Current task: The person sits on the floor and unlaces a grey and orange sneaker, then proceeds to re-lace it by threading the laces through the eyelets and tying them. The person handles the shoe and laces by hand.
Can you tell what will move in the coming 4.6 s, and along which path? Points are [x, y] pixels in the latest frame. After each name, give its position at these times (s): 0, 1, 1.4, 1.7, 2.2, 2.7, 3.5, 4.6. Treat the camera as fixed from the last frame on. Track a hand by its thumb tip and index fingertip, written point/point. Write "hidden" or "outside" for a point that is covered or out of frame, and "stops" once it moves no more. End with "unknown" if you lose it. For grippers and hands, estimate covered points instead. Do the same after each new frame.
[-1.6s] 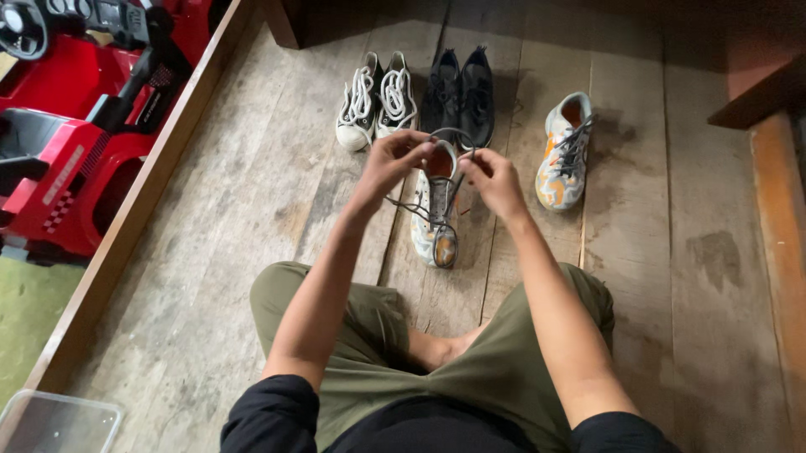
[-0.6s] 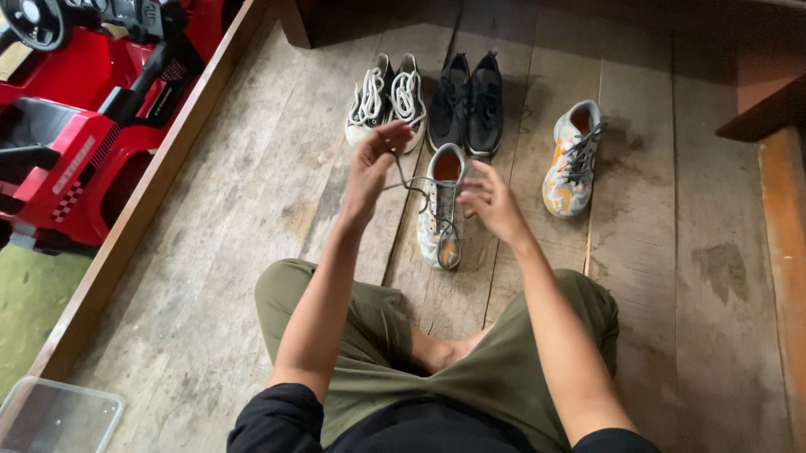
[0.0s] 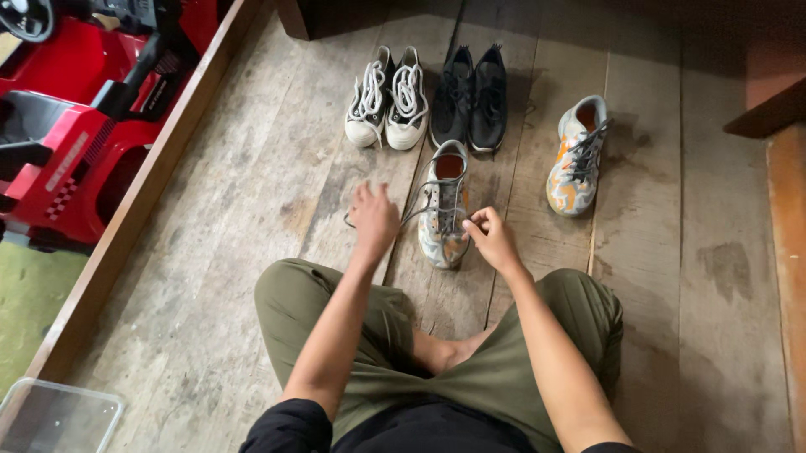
left hand: [387, 208]/[382, 186] [432, 229]/[431, 221] [440, 231]/[438, 224] [446, 231]/[449, 223] stops

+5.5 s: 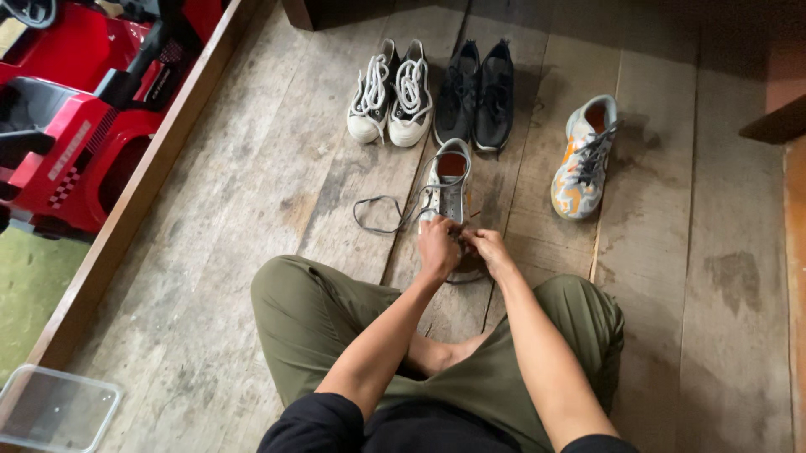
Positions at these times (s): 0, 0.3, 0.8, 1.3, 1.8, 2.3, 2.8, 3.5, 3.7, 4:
dark grey shoelace: [414, 211] [415, 213] [412, 214] [414, 211] [415, 213] [414, 212] [415, 214] [423, 204] [421, 204] [434, 217]
left hand: [451, 240]/[457, 230] [448, 237]/[455, 227] [449, 239]/[450, 229] [450, 239]/[452, 227] [451, 236]/[455, 226] [448, 231]/[450, 229] [448, 226]/[450, 220] [447, 221]/[448, 216] [446, 221]/[448, 216] [439, 206]/[440, 201]
right hand: [463, 231]/[461, 239] [463, 234]/[465, 234] [460, 236]/[462, 240] [463, 235]/[465, 238] [463, 232]/[464, 234] [460, 236]/[464, 235] [442, 246]/[477, 226] [438, 240]/[469, 215] [443, 244]/[468, 207] [443, 247]/[478, 214]

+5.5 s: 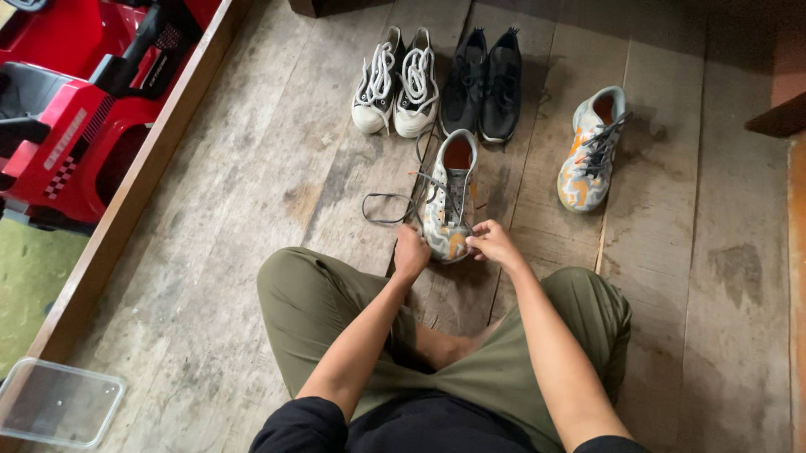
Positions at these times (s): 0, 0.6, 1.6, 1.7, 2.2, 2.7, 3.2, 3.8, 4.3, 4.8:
dark grey shoelace: [413, 204] [424, 193] [467, 186] [469, 184] [452, 204] [454, 202] [452, 181] [465, 199] [428, 243] [424, 234]
left hand: [420, 239]/[413, 230] [423, 217]/[424, 208] [461, 242]/[446, 212] [453, 239]/[450, 213] [467, 238]/[447, 205] [462, 244]/[454, 210] [461, 254]/[450, 217] [453, 252]/[450, 228] [387, 173]/[396, 169] [360, 137]/[374, 131]
right hand: [466, 237]/[473, 228] [463, 205]/[468, 200] [482, 131]/[491, 131] [481, 149]/[488, 148] [458, 203]/[469, 199] [461, 197]/[467, 183] [448, 159]/[456, 156] [475, 151]/[489, 140] [458, 262]/[453, 257] [476, 237]/[476, 231]

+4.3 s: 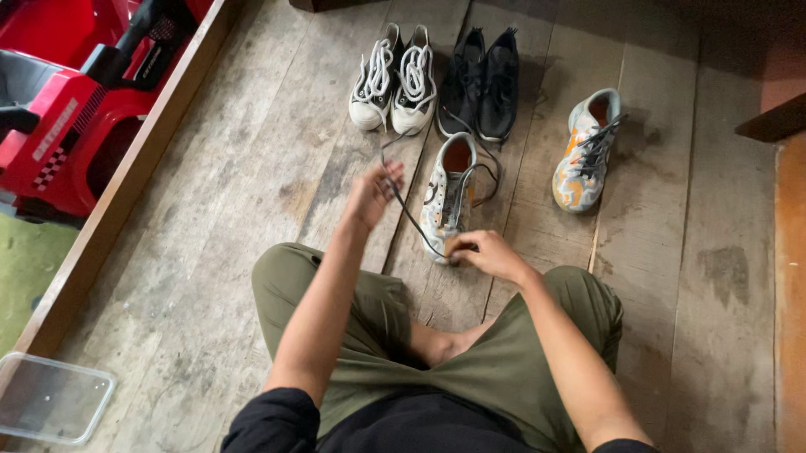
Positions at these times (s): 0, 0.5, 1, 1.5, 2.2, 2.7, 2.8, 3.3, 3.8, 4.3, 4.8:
dark grey shoelace: [424, 237] [420, 228] [438, 238] [445, 246] [440, 243] [440, 235] [439, 231] [428, 239] stops
left hand: [385, 167]/[394, 163] [359, 130]/[373, 125] [441, 212]/[439, 214] [442, 225]/[439, 204] [418, 199]/[430, 192] [431, 195]/[440, 175] [449, 182]/[452, 168] [435, 201]/[432, 196] [431, 220]/[427, 217] stops
right hand: [454, 256]/[449, 252] [472, 233]/[472, 226] [455, 199]/[457, 200] [462, 193]/[471, 193] [459, 179]/[452, 194] [448, 195]/[446, 201] [444, 200]/[446, 209] [471, 207]/[472, 202] [494, 216]/[493, 204] [485, 201]/[491, 198] [449, 226]/[450, 222]

